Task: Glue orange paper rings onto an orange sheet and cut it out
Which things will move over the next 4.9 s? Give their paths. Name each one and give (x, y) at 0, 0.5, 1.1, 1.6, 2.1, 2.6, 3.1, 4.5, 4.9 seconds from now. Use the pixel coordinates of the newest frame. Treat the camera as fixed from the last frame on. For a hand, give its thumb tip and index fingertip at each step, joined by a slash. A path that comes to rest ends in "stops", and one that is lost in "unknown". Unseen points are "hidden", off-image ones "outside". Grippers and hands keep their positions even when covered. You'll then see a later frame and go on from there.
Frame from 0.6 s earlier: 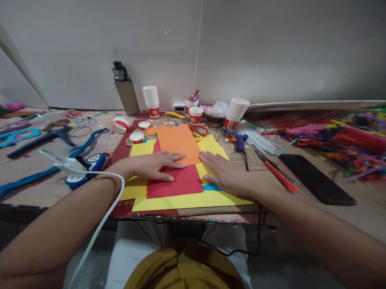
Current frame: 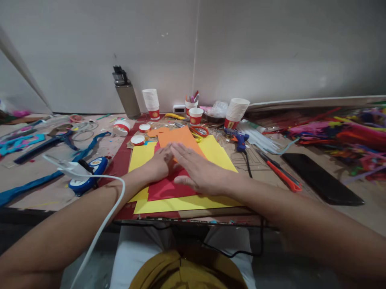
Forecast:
orange paper sheet: (180, 146) (180, 146) (178, 147) (177, 147) (178, 147) (201, 128) (179, 115) (182, 153) (182, 154)
right hand: (175, 181)/(174, 150) (194, 184)/(192, 161) (183, 176)/(188, 149) (183, 178)/(185, 157) (187, 166)/(189, 165) (244, 114)/(237, 127) (221, 125)/(218, 126) (192, 170)/(189, 166) (200, 160)/(196, 162)

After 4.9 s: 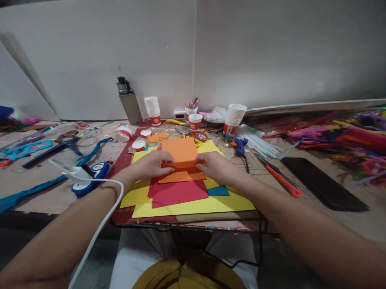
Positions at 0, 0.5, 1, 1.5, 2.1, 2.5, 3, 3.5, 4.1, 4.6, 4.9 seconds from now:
blue hot glue gun: (239, 144) (239, 144) (238, 142) (252, 123) (224, 128) (203, 154) (203, 152) (207, 150) (209, 149) (195, 156) (185, 158)
left hand: (173, 170)/(175, 168) (176, 169)/(180, 163) (176, 168)/(177, 167) (173, 163)/(172, 165) (174, 156)/(173, 154) (175, 156)/(174, 154) (174, 156)/(174, 155) (174, 156)/(174, 155) (174, 156)/(173, 155) (173, 153)/(174, 153) (174, 150)/(174, 157)
right hand: (198, 165)/(194, 166) (200, 155)/(202, 158) (233, 148)/(243, 146) (242, 135)/(241, 129) (219, 140)/(215, 143) (202, 162)/(201, 159) (204, 160)/(206, 157) (207, 158)/(208, 156) (211, 158)/(213, 156) (195, 164)/(198, 161) (185, 167)/(187, 163)

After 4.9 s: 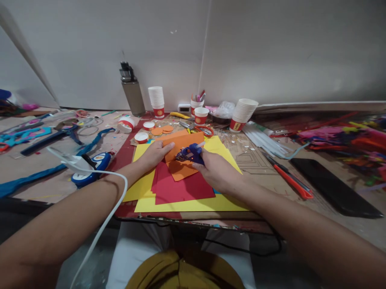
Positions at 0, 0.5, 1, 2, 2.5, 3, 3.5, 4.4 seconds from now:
blue hot glue gun: (191, 153) (186, 156) (211, 149) (218, 144) (217, 144) (206, 153) (211, 150) (196, 152)
left hand: (180, 144)/(179, 151) (177, 141)/(179, 147) (175, 141)/(181, 144) (176, 141)/(181, 145) (176, 140)/(181, 143) (177, 141)/(181, 146) stops
right hand: (191, 162)/(192, 158) (189, 166)/(189, 162) (210, 157)/(212, 156) (218, 153)/(220, 151) (219, 151)/(222, 151) (203, 161)/(203, 158) (210, 158)/(212, 157) (197, 162)/(197, 158)

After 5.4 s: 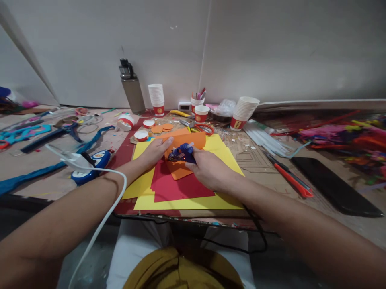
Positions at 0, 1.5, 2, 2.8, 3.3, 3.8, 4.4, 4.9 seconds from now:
blue hot glue gun: (183, 153) (196, 158) (205, 153) (220, 145) (225, 145) (205, 153) (222, 146) (218, 144)
left hand: (176, 138)/(174, 151) (176, 138)/(180, 144) stops
right hand: (185, 162)/(186, 159) (195, 166)/(197, 164) (204, 162)/(206, 159) (221, 154)/(224, 152) (225, 154)/(228, 153) (206, 162)/(210, 160) (222, 155)/(225, 154) (220, 151)/(224, 149)

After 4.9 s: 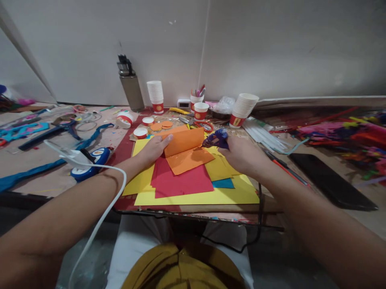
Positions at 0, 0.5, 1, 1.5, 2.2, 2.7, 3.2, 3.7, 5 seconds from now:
blue hot glue gun: (218, 140) (216, 141) (197, 153) (191, 152) (202, 151) (253, 127) (243, 133) (245, 139) (245, 139)
left hand: (177, 134)/(180, 140) (176, 135)/(179, 141) (176, 135)/(180, 140) (177, 134)/(179, 143) (177, 135)/(181, 142) (176, 142)/(180, 151) (189, 162)/(187, 148) (189, 172)/(185, 144) (193, 167)/(190, 146)
right hand: (220, 148)/(224, 146) (217, 149)/(220, 148) (199, 162)/(199, 159) (193, 160)/(195, 158) (203, 161)/(204, 159) (241, 134)/(243, 138) (241, 134)/(251, 136) (188, 167)/(189, 148) (187, 172)/(188, 149)

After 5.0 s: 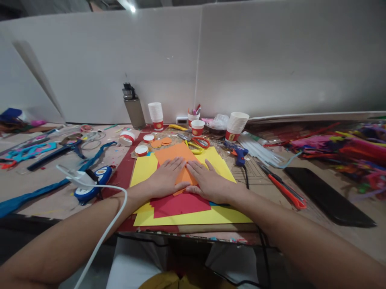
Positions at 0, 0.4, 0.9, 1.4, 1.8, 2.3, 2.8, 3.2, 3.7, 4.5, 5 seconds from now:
orange paper sheet: (179, 166) (179, 166) (179, 166) (179, 166) (179, 171) (180, 171) (182, 167) (178, 164) (178, 163) (172, 160) (173, 160)
blue hot glue gun: (239, 154) (239, 154) (239, 154) (239, 154) (239, 154) (239, 154) (239, 154) (239, 151) (228, 154) (206, 163) (211, 160)
left hand: (190, 184)/(187, 163) (172, 154)/(167, 144) (169, 151)/(170, 147) (179, 159)/(180, 154) (185, 168)/(185, 170) (189, 178)/(187, 179) (178, 177)/(175, 179) (178, 178)/(177, 179) (179, 172)/(173, 175) (177, 167)/(175, 168) (177, 168)/(175, 169)
right hand: (184, 190)/(186, 165) (185, 191)/(187, 167) (191, 196)/(186, 178) (197, 193)/(189, 182) (199, 187)/(191, 183) (200, 185)/(197, 186) (199, 168)/(197, 166) (233, 151)/(245, 153) unknown

